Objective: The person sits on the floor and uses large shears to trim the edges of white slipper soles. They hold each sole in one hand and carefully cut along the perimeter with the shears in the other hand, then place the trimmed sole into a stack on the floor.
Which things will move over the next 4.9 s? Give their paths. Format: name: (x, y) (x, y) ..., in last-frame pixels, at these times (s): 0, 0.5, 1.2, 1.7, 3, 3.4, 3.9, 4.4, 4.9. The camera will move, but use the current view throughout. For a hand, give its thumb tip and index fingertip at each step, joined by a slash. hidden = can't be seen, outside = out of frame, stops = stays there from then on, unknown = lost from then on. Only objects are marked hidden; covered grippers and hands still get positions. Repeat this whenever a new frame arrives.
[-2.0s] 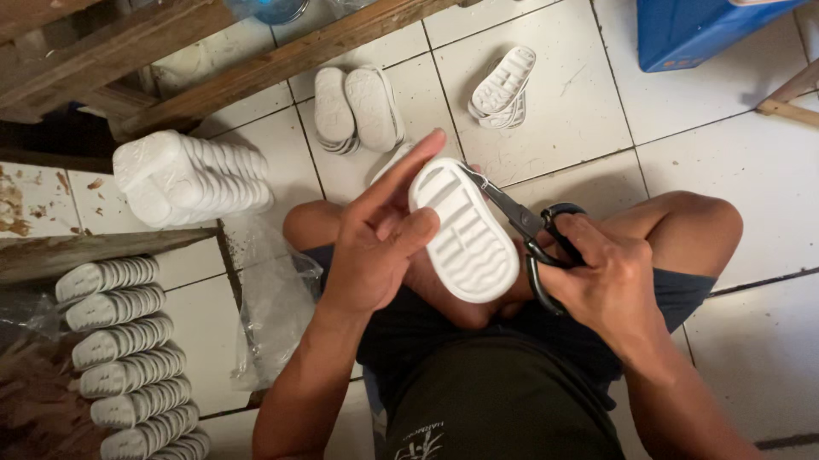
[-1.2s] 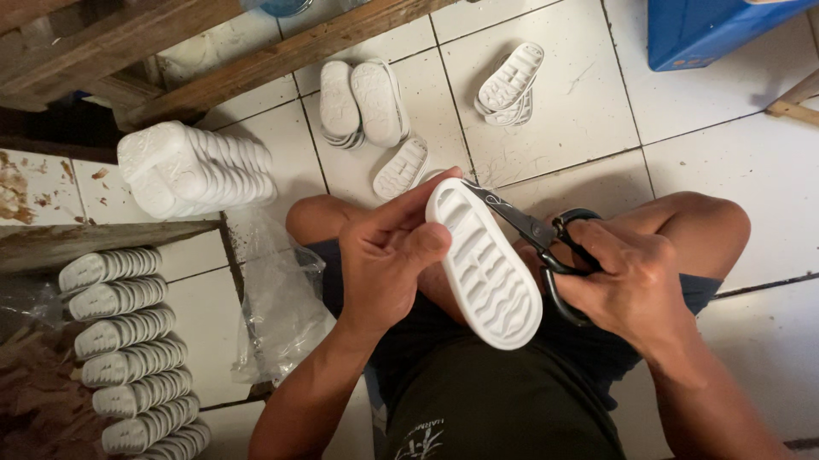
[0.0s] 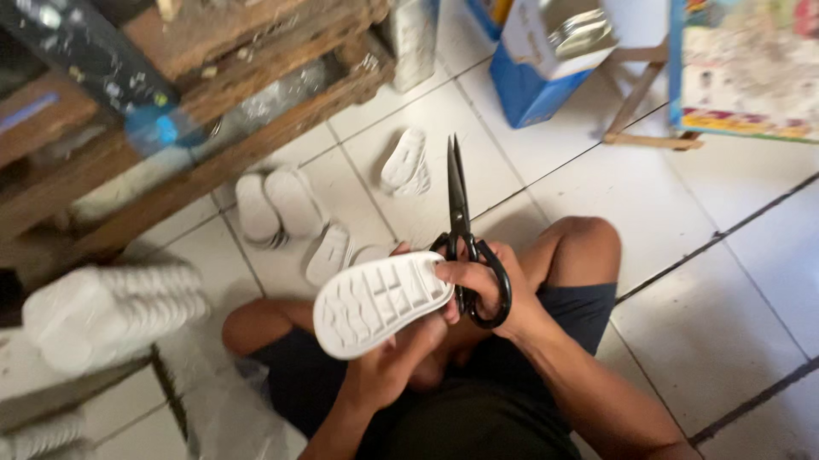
large black shears: (462, 236) (468, 267) (458, 280) (464, 287) (472, 225) (443, 270) (451, 254) (464, 292) (451, 291)
white slipper sole: (383, 303) (295, 281) (284, 343) (283, 304) (422, 210) (397, 163) stops
white slipper sole: (314, 255) (314, 255) (314, 255) (314, 255) (314, 255) (327, 247) (371, 266) (280, 280) (297, 300)
left hand: (435, 325)/(412, 260) (367, 280)/(319, 226) (397, 319)/(324, 246) (388, 326)/(338, 264) (392, 267)/(376, 250) (344, 255)/(329, 232) (362, 268)/(359, 229) (285, 273)/(271, 220) (327, 283)/(317, 228)
right hand: (441, 267)/(440, 277) (467, 307)/(477, 299) (465, 312)/(477, 267) (464, 326)/(472, 298) (449, 235)/(446, 240) (423, 277)/(425, 279) (433, 275)/(437, 274) (466, 331)/(475, 287) (453, 313)/(463, 286)

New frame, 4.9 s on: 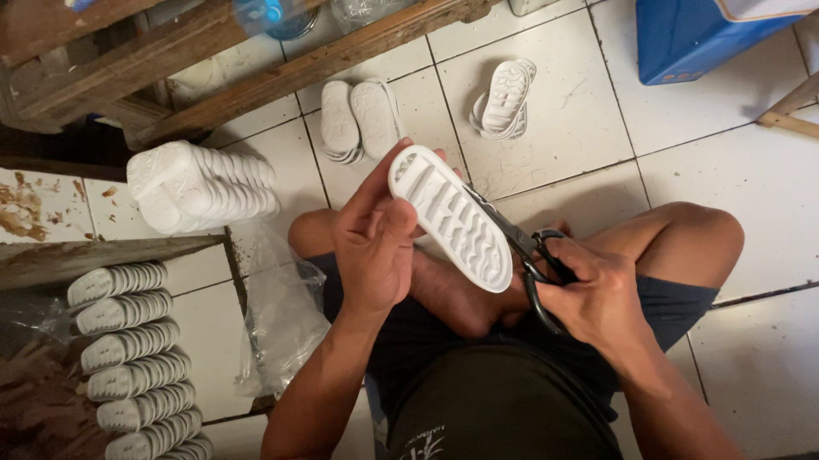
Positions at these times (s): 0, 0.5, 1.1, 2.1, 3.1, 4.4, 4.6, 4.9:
large black shears: (525, 250) (521, 237) (541, 244) (546, 205) (547, 261) (507, 260) (523, 263) (549, 222)
white slipper sole: (450, 218) (454, 249) (418, 263) (447, 266) hidden (426, 251) (415, 253) (457, 220)
left hand: (409, 210)/(407, 149) (436, 230)/(428, 171) (438, 227)/(438, 178) (479, 258)/(501, 245) (472, 281)/(426, 198) (442, 329)/(457, 283) (447, 339)/(476, 255) (431, 287)/(453, 188)
right hand: (520, 274)/(539, 249) (528, 263)/(546, 229) (541, 268)/(563, 235) (514, 247)/(506, 240) (550, 298)/(575, 259) (520, 286)/(532, 253) (514, 284)/(510, 259) (533, 266)/(539, 270)

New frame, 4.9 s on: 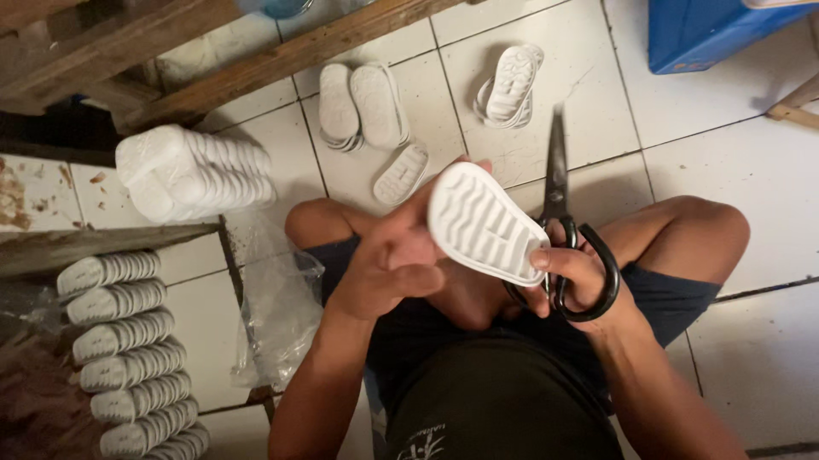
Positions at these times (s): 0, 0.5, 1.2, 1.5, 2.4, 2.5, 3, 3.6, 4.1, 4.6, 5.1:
large black shears: (557, 216) (550, 249) (539, 245) (545, 243) (554, 248) (553, 247) (558, 210) (557, 249) (561, 257) (550, 248) (583, 249)
white slipper sole: (486, 226) (462, 234) (484, 256) (486, 277) (434, 299) (434, 296) (443, 266) (415, 241) (424, 235) (479, 262) (499, 229)
left hand: (437, 285)/(460, 180) (421, 236)/(426, 151) (440, 258)/(443, 181) (439, 254)/(455, 192) (423, 213)/(479, 247) (428, 205)/(482, 252) (491, 229)/(525, 235) (467, 284)/(409, 187) (455, 295)/(421, 184) (481, 330)/(513, 237) (496, 209)/(523, 207)
right hand: (539, 261)/(544, 265) (545, 278)/(555, 237) (552, 267)/(567, 238) (552, 261)/(560, 237) (546, 278)/(566, 275) (547, 277)/(570, 267) (523, 262)/(539, 267) (536, 305)/(566, 231) (550, 299)/(588, 286) (564, 274)/(579, 248) (553, 284)/(546, 269)

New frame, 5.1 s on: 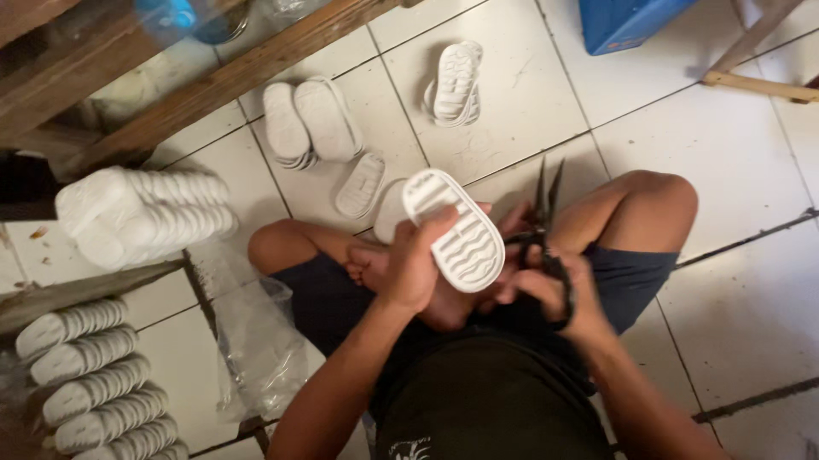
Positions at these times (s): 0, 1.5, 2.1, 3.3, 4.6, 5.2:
large black shears: (544, 236) (517, 142) (494, 233) (488, 223) (515, 245) (508, 246)
white slipper sole: (453, 230) (462, 114) (446, 82) stops
white slipper sole: (360, 185) (360, 185) (384, 178) (412, 259) (330, 253) (377, 245)
left hand: (451, 210)/(478, 203) (428, 200)/(409, 172) (381, 179)/(357, 134) (384, 238)/(394, 187) (401, 290)/(342, 199) (416, 298)/(408, 215)
right hand: (520, 275)/(512, 261) (493, 151)/(490, 154) (488, 248)/(501, 255) (496, 244)/(511, 216) (512, 296)/(539, 236) (519, 279)/(532, 244)

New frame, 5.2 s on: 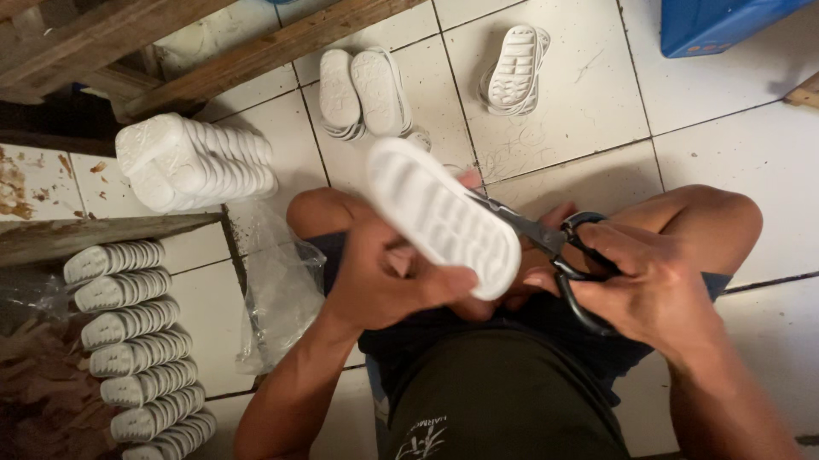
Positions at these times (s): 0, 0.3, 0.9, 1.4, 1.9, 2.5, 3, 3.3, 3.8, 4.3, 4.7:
large black shears: (554, 243) (530, 237) (573, 211) (554, 239) (558, 235) (560, 180) (558, 252) (560, 251) (551, 255) (582, 234) (563, 237)
white slipper sole: (443, 218) (461, 240) (496, 238) (494, 242) (495, 274) (458, 248) (376, 236) (399, 258) (457, 236) (472, 220) (499, 222)
left hand: (461, 280)/(463, 196) (480, 317)/(488, 232) (452, 240)/(452, 148) (458, 233)/(446, 162) (444, 233)/(451, 178) (479, 208)/(540, 207) (452, 256)/(388, 166) (481, 272)/(423, 173) (487, 310)/(480, 230) (486, 265)/(498, 225) (490, 215)/(497, 205)
right hand: (560, 278)/(580, 244) (546, 265)/(559, 228) (544, 254)/(555, 257) (575, 258)/(586, 233) (570, 254)/(592, 222) (531, 230)/(523, 222) (540, 297)/(564, 232) (548, 291)/(580, 255) (557, 284)/(573, 252) (557, 256)/(568, 257) (523, 262)/(524, 260)

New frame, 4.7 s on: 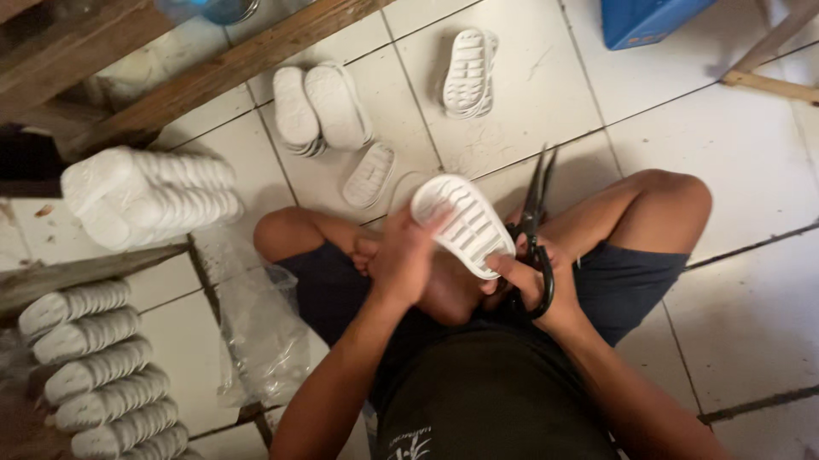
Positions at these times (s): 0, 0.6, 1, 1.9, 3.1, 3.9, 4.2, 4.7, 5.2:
large black shears: (531, 233) (496, 144) (489, 218) (486, 235) (496, 232) (510, 235) (506, 229) (519, 222) (509, 176)
white slipper sole: (463, 226) (470, 70) stops
white slipper sole: (367, 175) (372, 166) (400, 188) (420, 186) (415, 229) (431, 246) (439, 258) (430, 303) (395, 260)
left hand: (457, 219)/(463, 208) (390, 171)/(371, 146) (399, 163)/(387, 148) (459, 226)/(394, 178) (380, 222)/(366, 150) (406, 227)/(387, 161) (406, 235)/(389, 174) (389, 235)/(428, 213) (444, 252)/(457, 203)
right hand: (496, 262)/(496, 260) (474, 146)/(472, 157) (469, 227)/(467, 224) (480, 271)/(506, 242) (504, 256)/(521, 220) (521, 260)/(538, 226) (513, 257)/(534, 224) (523, 244)/(556, 211) (483, 233)/(481, 232)

